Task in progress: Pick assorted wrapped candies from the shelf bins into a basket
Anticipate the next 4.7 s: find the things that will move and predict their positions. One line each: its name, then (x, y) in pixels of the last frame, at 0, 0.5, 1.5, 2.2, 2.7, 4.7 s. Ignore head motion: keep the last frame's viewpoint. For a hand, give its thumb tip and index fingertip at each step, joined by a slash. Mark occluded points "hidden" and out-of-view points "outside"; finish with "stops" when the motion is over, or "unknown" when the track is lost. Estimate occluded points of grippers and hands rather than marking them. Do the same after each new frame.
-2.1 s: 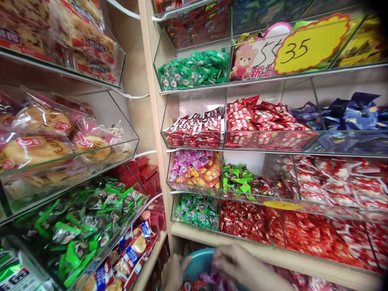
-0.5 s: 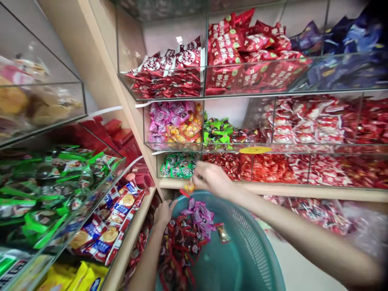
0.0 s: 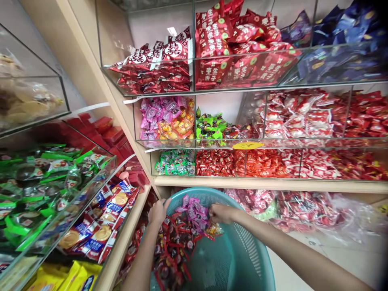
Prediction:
teal plastic basket: (211, 247) (198, 229) (198, 219) (204, 238) (202, 228) (203, 231)
second handful of gold candies: hidden hidden (176, 124) (208, 215) hidden hidden
right hand: (214, 220)/(215, 223) (207, 212)/(210, 218) (181, 121)/(177, 123) (212, 216)/(208, 215) unknown

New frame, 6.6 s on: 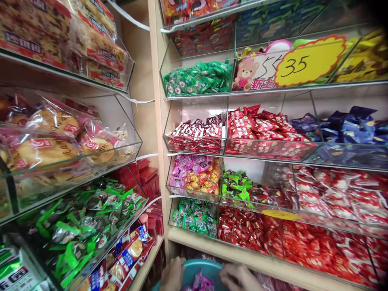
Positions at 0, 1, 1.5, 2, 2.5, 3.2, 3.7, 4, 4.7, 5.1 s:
teal plastic basket: (201, 278) (218, 285) outside outside outside outside outside (219, 290) outside outside
third handful of gold candies: hidden (213, 177) outside outside (227, 288) (227, 288) (227, 288) (227, 288) (227, 288) hidden
fourth handful of gold candies: hidden hidden hidden hidden (190, 182) (192, 177) (204, 178) (192, 178) (190, 175) (239, 289)

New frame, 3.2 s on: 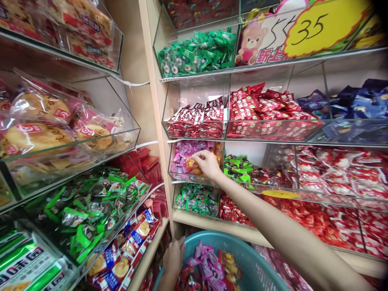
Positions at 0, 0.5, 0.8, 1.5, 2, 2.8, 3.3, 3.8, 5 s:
teal plastic basket: (221, 267) (220, 263) (220, 261) (224, 283) outside (222, 269) outside outside outside
fourth handful of gold candies: (193, 163) (205, 164) (193, 164) (191, 161) (239, 260) (231, 266) (235, 266) stops
right hand: (192, 156)/(192, 160) (205, 149)/(203, 155) (187, 162)/(188, 157) (190, 164)/(190, 160) (242, 263)/(241, 259) (236, 287)/(226, 285) (251, 289)/(243, 267) unknown

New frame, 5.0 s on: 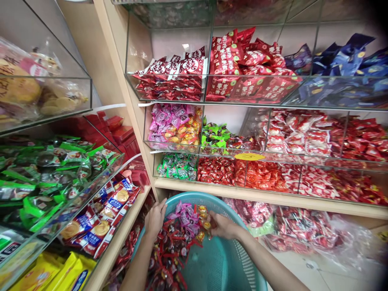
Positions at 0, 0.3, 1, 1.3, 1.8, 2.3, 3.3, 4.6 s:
teal plastic basket: (201, 247) (201, 246) (201, 246) (202, 246) (198, 236) (196, 218) (195, 207) (196, 208)
right hand: (213, 234)/(209, 224) (216, 226)/(213, 215) (204, 218)/(202, 218) (199, 211)/(195, 209) (181, 207)/(181, 207) (171, 160)/(168, 158) (168, 120)/(177, 111) (172, 119)/(169, 116)

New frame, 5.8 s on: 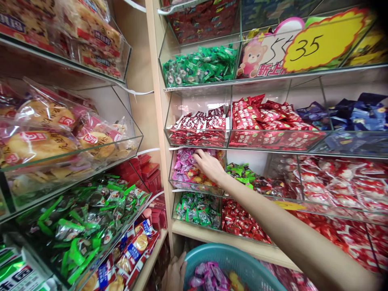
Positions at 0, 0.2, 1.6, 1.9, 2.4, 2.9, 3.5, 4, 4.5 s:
teal plastic basket: (226, 272) (226, 272) (225, 268) (224, 266) (230, 288) outside outside outside outside
handful of pink candies: hidden hidden (199, 162) (201, 163) (221, 197) (225, 256) (223, 270) (224, 257) (210, 260)
right hand: (195, 163)/(194, 159) (197, 165)/(194, 159) (200, 164)/(198, 159) (200, 164)/(201, 159) (228, 192)/(222, 193) (224, 255)/(226, 256) (222, 261)/(226, 268) (222, 260)/(222, 257) (211, 266)/(211, 260)

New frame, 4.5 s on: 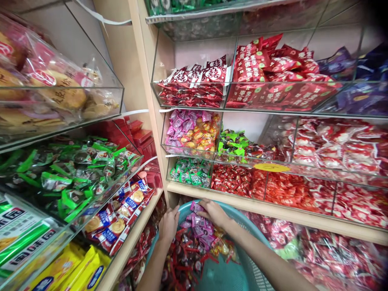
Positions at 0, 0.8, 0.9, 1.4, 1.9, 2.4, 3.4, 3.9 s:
teal plastic basket: (215, 251) (213, 247) (213, 247) (213, 247) (214, 247) (213, 250) (212, 229) (212, 230)
left hand: (178, 212)/(179, 206) (181, 212)/(185, 201) (187, 213)/(191, 203) (183, 210)/(184, 212) (189, 213)/(187, 214) (187, 208)/(188, 211) (178, 210)/(179, 207) (178, 211)/(178, 207)
right hand: (198, 213)/(198, 209) (201, 212)/(194, 210) (201, 213)/(193, 209) (208, 214)/(196, 203) (210, 216)/(197, 202) (205, 212)/(197, 208) (187, 143)/(181, 134) (184, 131)/(186, 123)

